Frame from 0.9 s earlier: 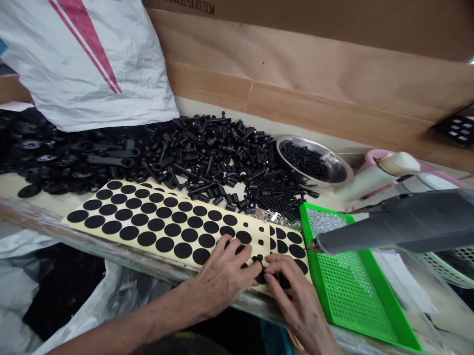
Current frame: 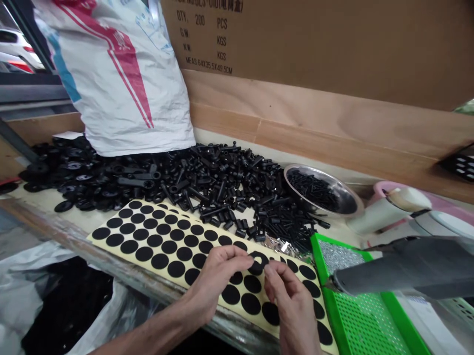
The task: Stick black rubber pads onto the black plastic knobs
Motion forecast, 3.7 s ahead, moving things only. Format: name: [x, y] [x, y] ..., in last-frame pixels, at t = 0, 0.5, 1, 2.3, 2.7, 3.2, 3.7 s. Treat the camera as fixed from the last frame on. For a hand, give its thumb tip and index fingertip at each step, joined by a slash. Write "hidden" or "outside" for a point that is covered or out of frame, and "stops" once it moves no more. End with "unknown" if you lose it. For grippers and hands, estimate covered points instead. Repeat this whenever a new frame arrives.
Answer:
round black rubber pad: [258, 260] hidden hidden [243, 262] stops
black plastic lever knob: hidden hidden [259, 207] [233, 247] stops
left hand: [252, 259]/[250, 263] [252, 206]/[253, 197] [253, 208]/[255, 206] [235, 243]/[239, 253] [235, 243]/[241, 250] [234, 241]/[242, 245] [233, 242]/[241, 243]

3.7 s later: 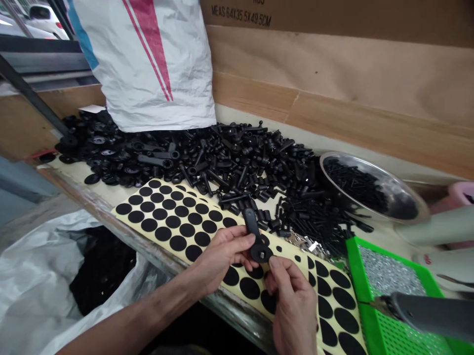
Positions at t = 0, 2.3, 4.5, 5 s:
round black rubber pad: [269, 301] [269, 301] hidden [332, 223]
right hand: [273, 256]/[269, 271] [304, 328]/[303, 311] unknown

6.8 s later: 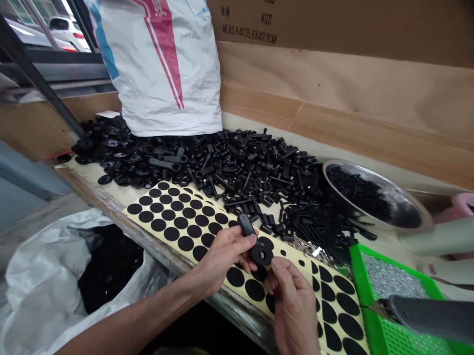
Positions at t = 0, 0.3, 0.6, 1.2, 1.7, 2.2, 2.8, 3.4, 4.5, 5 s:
round black rubber pad: [263, 254] [263, 254] [263, 252] [262, 253] [264, 253] [263, 253] [266, 255] [263, 256] [253, 267] [249, 272]
black plastic lever knob: [252, 238] [252, 237] [252, 236] [252, 237] [254, 237] [253, 236] [252, 237] [247, 242] [246, 247] [246, 250]
left hand: [258, 235]/[262, 237] [258, 234]/[262, 234] [258, 234]/[263, 234] [259, 233]/[262, 235] [260, 233]/[263, 235] [261, 232]/[262, 236] [265, 252]/[260, 237] [260, 259]/[257, 241] [252, 254]/[258, 247] [251, 254]/[256, 249]
right hand: [275, 259]/[272, 276] [275, 257]/[271, 269] [274, 257]/[271, 269] [274, 257]/[271, 269] [275, 256]/[272, 269] [274, 257]/[271, 267] [273, 257]/[271, 267] [271, 261]/[269, 260] [264, 268]/[258, 261] [256, 268]/[254, 276]

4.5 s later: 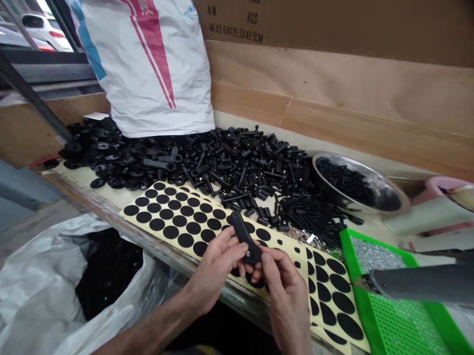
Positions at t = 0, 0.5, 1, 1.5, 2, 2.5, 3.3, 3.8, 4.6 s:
round black rubber pad: hidden hidden [277, 253] [277, 253] [278, 256] [286, 251] [309, 240] [322, 234] [277, 237]
black plastic lever knob: hidden hidden hidden hidden hidden hidden hidden [279, 188] [240, 226]
right hand: [263, 255]/[256, 249] [255, 256]/[253, 263] [294, 259]/[289, 252] [287, 257]/[286, 259] [287, 263]/[285, 267] [297, 261]/[297, 250] unknown

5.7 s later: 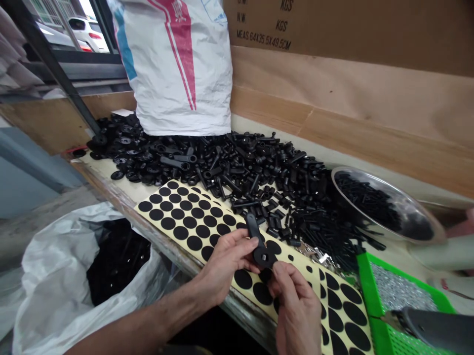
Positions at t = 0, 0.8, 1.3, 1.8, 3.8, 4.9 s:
left hand: [259, 238]/[261, 242] [259, 236]/[260, 238] [259, 236]/[261, 239] [263, 242]/[265, 237] [198, 257]/[206, 250] [281, 305]/[284, 294]
right hand: [276, 264]/[273, 276] [276, 261]/[273, 273] [274, 258]/[270, 271] [273, 260]/[270, 272] [292, 289]/[289, 280] [304, 307]/[301, 315]

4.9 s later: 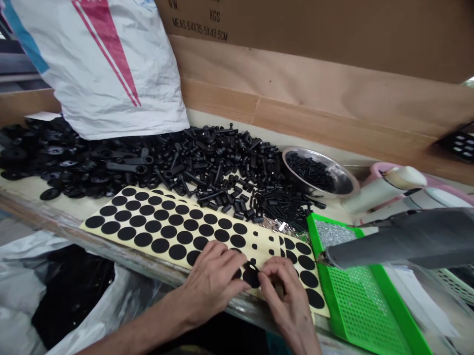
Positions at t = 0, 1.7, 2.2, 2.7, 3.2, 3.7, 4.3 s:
round black rubber pad: [252, 265] hidden [269, 204] [259, 218] [233, 242] [230, 242] [228, 240]
black plastic lever knob: hidden [266, 159] [238, 215] [213, 220] [216, 227] stops
left hand: [247, 277]/[249, 267] [271, 168]/[266, 166] [240, 227]/[246, 217] [212, 218]/[219, 226] [218, 224]/[226, 230] [221, 224]/[228, 229] [219, 224]/[228, 222]

